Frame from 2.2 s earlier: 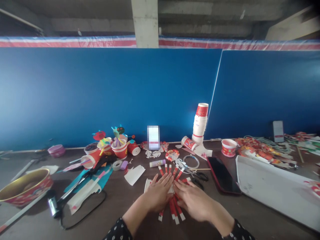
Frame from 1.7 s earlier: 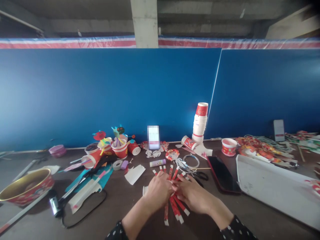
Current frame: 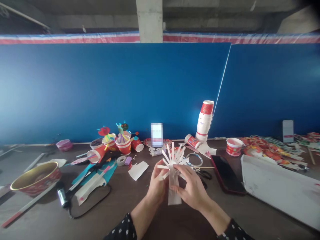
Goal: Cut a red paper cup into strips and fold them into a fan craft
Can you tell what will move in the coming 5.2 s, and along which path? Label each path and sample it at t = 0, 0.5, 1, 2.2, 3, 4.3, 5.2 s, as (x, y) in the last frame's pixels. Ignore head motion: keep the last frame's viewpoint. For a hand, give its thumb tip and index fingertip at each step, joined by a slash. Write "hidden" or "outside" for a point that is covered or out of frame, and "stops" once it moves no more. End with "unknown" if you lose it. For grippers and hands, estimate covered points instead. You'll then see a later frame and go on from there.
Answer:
red and white paper cup cut into strips: (172, 168) (168, 171) (164, 175) (166, 176) stops
thin wooden stick: (205, 167) (205, 167) (205, 167) (202, 171) (205, 167) (199, 160) (193, 196)
right hand: (172, 185)/(173, 167) (180, 185)/(168, 184) (186, 187)/(174, 190) (208, 169)/(206, 171) (205, 165)/(202, 168) (196, 158)/(193, 161) (186, 198)/(183, 201)

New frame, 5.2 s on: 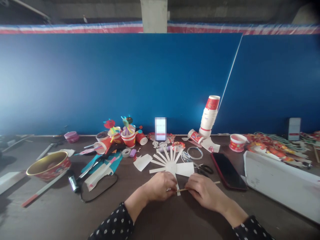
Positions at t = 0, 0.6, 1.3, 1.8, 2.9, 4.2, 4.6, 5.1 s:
red and white paper cup cut into strips: (171, 168) (171, 168) (170, 168) (168, 169) (167, 170) stops
right hand: (189, 189)/(186, 191) (180, 194)/(182, 197) (183, 192)/(181, 194) (182, 190)/(180, 191) (179, 190)/(179, 191) (179, 191)/(180, 193) (179, 188)/(177, 191) (178, 187)/(178, 190)

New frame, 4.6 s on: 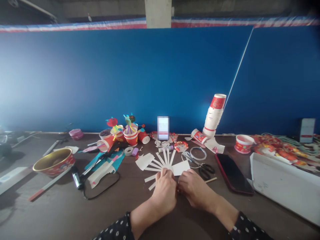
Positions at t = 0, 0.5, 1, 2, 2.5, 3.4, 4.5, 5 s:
thin wooden stick: (197, 185) (196, 185) (197, 185) (200, 192) (200, 191) (201, 194) (200, 192) (199, 191)
left hand: (174, 191)/(175, 191) (176, 191)/(178, 195) (176, 194)/(177, 192) (176, 189)/(176, 198) (174, 189)/(175, 196) (175, 192)/(175, 196) (173, 192)/(175, 194) (173, 191)/(175, 188)
right hand: (181, 189)/(180, 192) (181, 188)/(180, 191) (186, 189)/(182, 194) (181, 194)/(183, 195) (179, 190)/(179, 195) (181, 188)/(178, 190) (180, 196)/(179, 198) (180, 196)/(178, 196)

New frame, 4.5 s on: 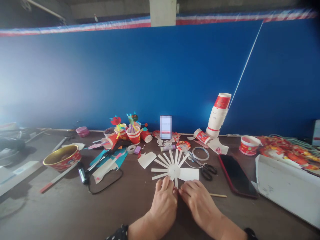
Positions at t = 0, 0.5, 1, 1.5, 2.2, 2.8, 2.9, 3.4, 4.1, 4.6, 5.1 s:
left hand: (174, 191)/(176, 193) (174, 190)/(176, 188) (174, 188)/(176, 188) (176, 189)/(177, 187) (174, 189)/(178, 185) (175, 185)/(177, 181) (174, 185)/(177, 180) (174, 185)/(178, 182) (174, 184)/(179, 179) (174, 183)/(178, 180) (174, 186)/(178, 179)
right hand: (181, 196)/(180, 197) (181, 195)/(179, 195) (180, 193)/(179, 193) (183, 192)/(178, 190) (180, 191)/(177, 191) (180, 191)/(175, 186) (179, 192)/(174, 185) (181, 190)/(176, 186) (183, 188)/(177, 181) (182, 186)/(177, 183) (189, 179)/(180, 178)

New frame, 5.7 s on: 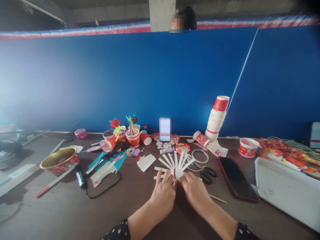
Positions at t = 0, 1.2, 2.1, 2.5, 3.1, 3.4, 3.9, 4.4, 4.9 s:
thin wooden stick: (199, 191) (202, 189) (223, 189) (211, 172) (201, 180) (199, 192) (198, 187) (200, 184) (200, 188)
left hand: (174, 188)/(177, 181) (178, 180)/(175, 186) (177, 179)/(175, 185) (178, 180)/(176, 185) (169, 169)/(173, 165) (176, 175)/(179, 166) (177, 185)/(179, 186) (175, 199)/(178, 193) (177, 196)/(175, 198)
right hand: (183, 180)/(181, 184) (204, 195)/(203, 187) (227, 188)/(225, 191) (211, 174)/(208, 173) (199, 180)/(194, 177) (196, 183)/(189, 178) (195, 184)/(188, 178) (198, 182)/(194, 182) (200, 186)/(202, 193)

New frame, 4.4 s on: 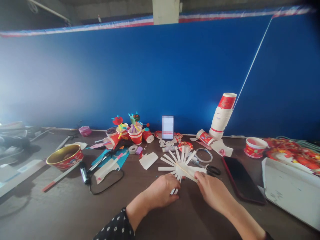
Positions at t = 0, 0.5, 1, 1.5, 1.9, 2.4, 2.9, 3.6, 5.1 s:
thin wooden stick: (203, 183) (204, 188) (204, 195) (204, 195) (205, 192) (206, 194) (205, 194) (207, 196) (207, 197)
left hand: (177, 198)/(181, 192) (179, 195)/(178, 197) (180, 193)/(180, 195) stops
right hand: (202, 181)/(197, 181) (204, 186)/(205, 193) (207, 194)/(206, 199) (202, 194)/(198, 194) (192, 193)/(193, 202) (186, 196)/(184, 202) (186, 197)/(182, 200) (186, 196)/(184, 201) (188, 196)/(182, 199)

